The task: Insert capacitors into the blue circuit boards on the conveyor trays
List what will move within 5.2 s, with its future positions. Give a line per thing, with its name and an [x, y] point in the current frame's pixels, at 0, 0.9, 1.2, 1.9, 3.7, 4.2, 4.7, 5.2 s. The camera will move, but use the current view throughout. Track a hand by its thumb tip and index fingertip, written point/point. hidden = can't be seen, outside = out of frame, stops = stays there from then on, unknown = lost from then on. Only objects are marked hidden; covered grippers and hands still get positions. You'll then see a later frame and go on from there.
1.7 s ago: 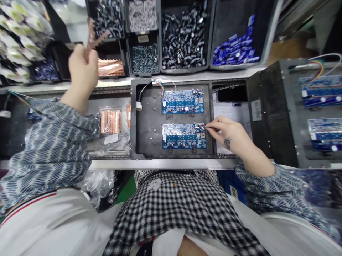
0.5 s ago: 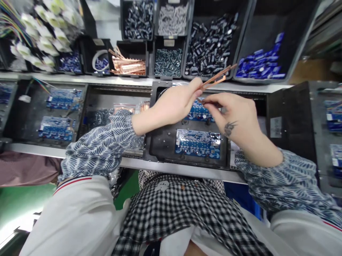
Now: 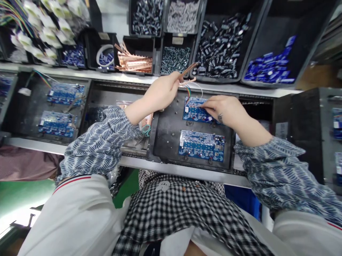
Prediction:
copper strip: [200, 107] [199, 107] [200, 107] [208, 108] stops
copper strip: [186, 72] [196, 85] [187, 89] [213, 107] [205, 144] [208, 143] hidden hidden
handful of black capacitors: hidden hidden hidden hidden hidden [225, 30] [212, 140] [213, 142]
left hand: [178, 80]/[181, 84] [187, 93]/[191, 94] [186, 96]/[189, 96] [204, 111]/[209, 109] unknown
right hand: [204, 109]/[199, 110] [212, 116]/[204, 118] [211, 115]/[204, 114] [207, 144]/[200, 144] [218, 154]/[208, 153] [227, 141]/[218, 135] [232, 139]/[220, 127] [232, 113]/[229, 111]

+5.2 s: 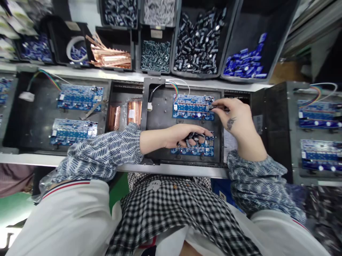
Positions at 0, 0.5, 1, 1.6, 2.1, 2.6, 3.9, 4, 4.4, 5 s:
left hand: [205, 132]/[211, 135] [207, 122]/[203, 132] [203, 133]/[206, 134] [205, 123]/[204, 135] [207, 122]/[205, 138] [204, 122]/[205, 138] [209, 126]/[203, 136] [208, 124]/[201, 135] [209, 131]/[206, 138] [208, 131]/[206, 139]
right hand: [213, 108]/[210, 106] [206, 109]/[207, 109] [212, 119]/[212, 117] [209, 117]/[209, 118] [210, 119]/[209, 120] [211, 117]/[211, 117] [214, 112]/[214, 112] [214, 112]/[212, 112] [209, 128]/[206, 125] [215, 117]/[219, 117]

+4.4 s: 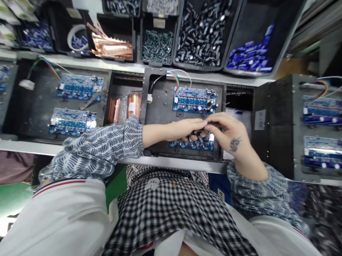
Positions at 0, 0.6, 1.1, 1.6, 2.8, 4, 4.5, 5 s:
handful of black capacitors: [198, 133] [197, 133] [200, 131] [193, 179] [197, 174] [194, 178] [198, 121] [210, 126]
left hand: [209, 124]/[206, 130] [208, 124]/[206, 133] [210, 135]/[195, 137] [222, 176]/[197, 181] [210, 165]/[210, 167] [208, 174]/[204, 169] [205, 114]/[208, 118] [215, 119]/[219, 120]
right hand: [210, 121]/[206, 118] [216, 111]/[220, 112] [213, 115]/[212, 113] [214, 159]/[209, 157] [211, 156]/[209, 155] [218, 149]/[215, 146] [214, 144]/[211, 142] [218, 146]/[214, 142]

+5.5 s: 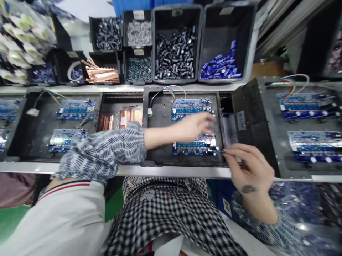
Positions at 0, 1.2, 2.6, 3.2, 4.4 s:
handful of blue capacitors: hidden [234, 51] [164, 158] [165, 153] [181, 160]
left hand: [206, 117]/[215, 116] [231, 59]/[237, 57] [170, 142]/[172, 148] [170, 137]/[169, 141] [183, 144]/[184, 151]
right hand: [224, 153]/[221, 151] [221, 154]/[221, 154] [177, 118]/[176, 116] [172, 131]/[171, 125] [184, 150]/[182, 142]

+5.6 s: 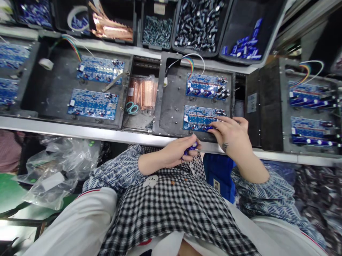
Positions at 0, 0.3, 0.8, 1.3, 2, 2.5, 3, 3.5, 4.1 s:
handful of blue capacitors: [190, 148] [190, 150] [187, 156] [189, 145] hidden hidden hidden hidden [171, 122]
black tray with two circuit boards: [194, 99] [194, 99] [194, 99] [194, 99] [194, 99] [194, 99] [211, 103] [255, 104] [255, 104]
black tray with two circuit boards: [77, 82] [77, 82] [77, 82] [77, 82] [81, 85] [109, 89] [123, 91] [152, 94] [175, 97]
left hand: [197, 135]/[199, 143] [197, 126]/[198, 144] [198, 145]/[203, 145] [196, 141]/[196, 148] [128, 133]/[128, 123] [155, 134]/[153, 123] [165, 133]/[165, 125] [186, 138]/[185, 138] [184, 88]/[188, 111]
right hand: [208, 128]/[206, 128] [199, 143]/[199, 130] [202, 127]/[196, 126] [197, 129]/[194, 125] [188, 126]/[187, 125] [188, 125]/[186, 123] [193, 128]/[193, 118] [184, 126]/[182, 129] [195, 118]/[195, 120]

